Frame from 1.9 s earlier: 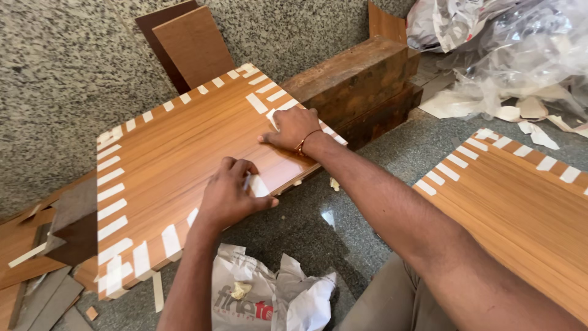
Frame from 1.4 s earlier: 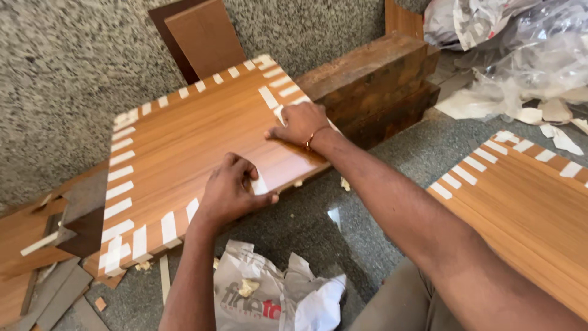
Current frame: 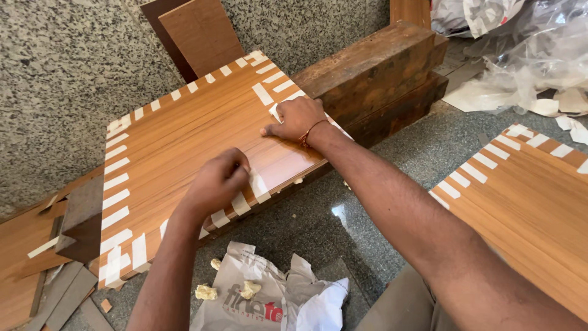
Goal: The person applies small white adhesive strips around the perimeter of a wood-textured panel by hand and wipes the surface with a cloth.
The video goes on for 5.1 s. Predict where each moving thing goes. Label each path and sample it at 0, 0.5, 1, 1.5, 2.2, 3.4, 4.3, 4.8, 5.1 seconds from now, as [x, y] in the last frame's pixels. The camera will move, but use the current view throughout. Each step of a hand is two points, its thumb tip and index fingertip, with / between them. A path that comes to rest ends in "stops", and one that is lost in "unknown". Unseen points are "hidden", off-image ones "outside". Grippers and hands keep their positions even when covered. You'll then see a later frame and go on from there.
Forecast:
left hand: [240, 171]/[242, 172] [247, 194]/[257, 187] [268, 234]/[269, 224] [227, 178]/[228, 172] [222, 184]/[226, 178] [224, 196]/[231, 193] [208, 202]/[210, 191] [211, 191]/[212, 190] [205, 199]/[210, 195]

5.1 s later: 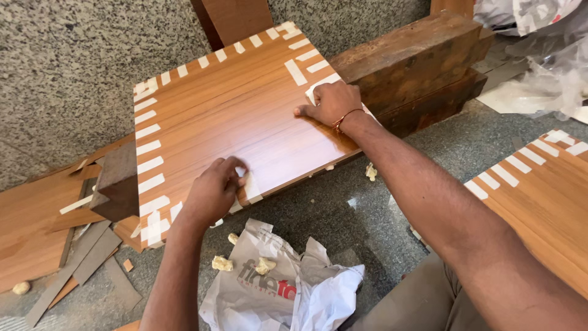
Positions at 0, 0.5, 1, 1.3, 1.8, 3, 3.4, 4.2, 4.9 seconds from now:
left hand: [237, 177]/[242, 174] [239, 178]/[244, 174] [241, 173]/[246, 172] [239, 173]/[240, 173] [242, 176]/[244, 172] [214, 185]/[217, 168] [220, 180]/[225, 175] [228, 182]/[227, 177] [221, 180]/[222, 173]

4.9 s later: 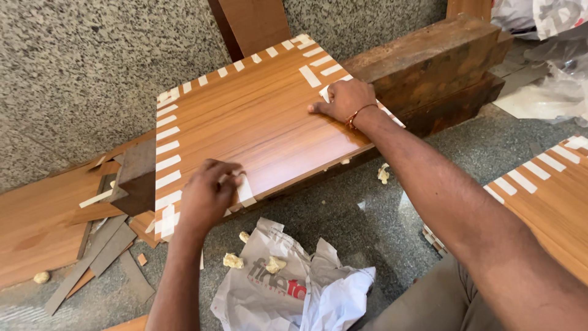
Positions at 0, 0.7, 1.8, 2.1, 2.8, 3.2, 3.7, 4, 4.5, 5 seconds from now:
white tape strip: [244, 190] [244, 190] [250, 209] hidden hidden hidden hidden hidden hidden hidden
left hand: [234, 176]/[234, 169] [239, 178]/[239, 172] [249, 235]/[249, 233] [242, 221]/[242, 215] [216, 185]/[217, 179] [219, 187]/[221, 188] [220, 194]/[224, 189] [221, 191]/[221, 180] [217, 184]/[217, 187] [214, 197]/[214, 192]

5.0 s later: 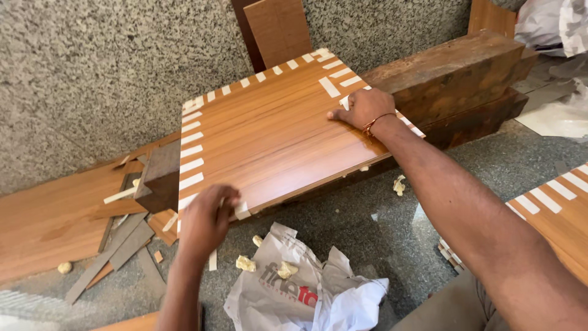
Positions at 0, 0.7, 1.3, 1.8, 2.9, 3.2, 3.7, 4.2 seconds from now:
white tape strip: [209, 218] [209, 218] [209, 218] [212, 222] [208, 237] [211, 244] hidden hidden
left hand: [232, 198]/[233, 193] [251, 248]/[245, 241] [217, 207]/[215, 198] [213, 208]/[210, 208] [185, 232]/[193, 226] [215, 264]/[224, 254] [171, 269]/[164, 263] [183, 210]/[187, 207]

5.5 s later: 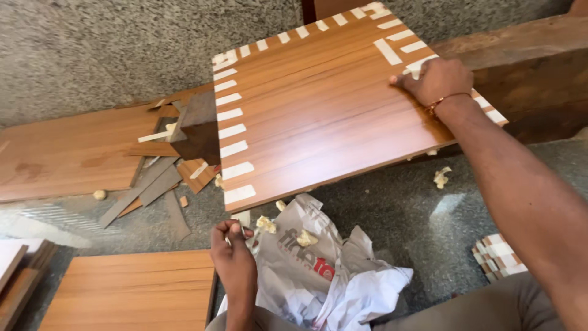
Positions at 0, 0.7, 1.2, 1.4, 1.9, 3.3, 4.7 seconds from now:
wood-grain panel with taped edges: [335, 103] [340, 96] [344, 97] [343, 96] [337, 95] [340, 97] [325, 95]
crumpled wad of masking tape: [413, 70] [414, 70] [413, 70] [412, 69] [414, 72] [412, 69] [390, 75]
bunch of peeled tape strips: [241, 221] [197, 182] [222, 149] [226, 154] [233, 164] [216, 154] [314, 224]
left hand: [237, 226]/[241, 225] [192, 194]/[188, 190] [245, 176]/[235, 171] [245, 181]/[236, 175] [240, 183]/[238, 185] [226, 173]/[216, 178] [303, 214]/[310, 210]
right hand: [390, 83]/[425, 89] [392, 81]/[429, 95] [391, 80]/[430, 91] [389, 78]/[429, 88] [387, 80]/[425, 91] [389, 76]/[427, 87] [366, 73]/[392, 69]

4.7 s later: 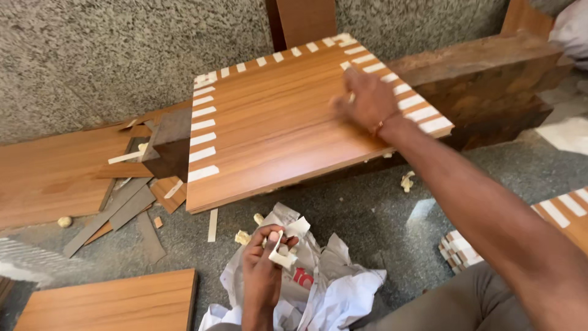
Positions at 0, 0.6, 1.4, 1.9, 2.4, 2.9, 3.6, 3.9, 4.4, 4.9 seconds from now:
crumpled wad of masking tape: [351, 97] [297, 261] [295, 248] [265, 248] [278, 230] [296, 245] [222, 216] stops
bunch of peeled tape strips: [287, 244] [261, 232] hidden hidden hidden hidden hidden hidden hidden hidden
left hand: [276, 234]/[283, 230] [256, 240]/[257, 224] [288, 252]/[297, 224] [274, 237]/[268, 219] [283, 234]/[256, 209] [295, 242]/[268, 214] [113, 208]/[133, 197] [201, 169]/[196, 159] [207, 171]/[204, 167] [205, 170]/[202, 169]
right hand: [329, 96]/[353, 93] [289, 243]/[300, 239] [301, 236]/[290, 227] [272, 248]/[271, 239] [279, 221]/[273, 209] [287, 223]/[275, 218] [333, 140]/[342, 119] [336, 114]/[353, 89] stops

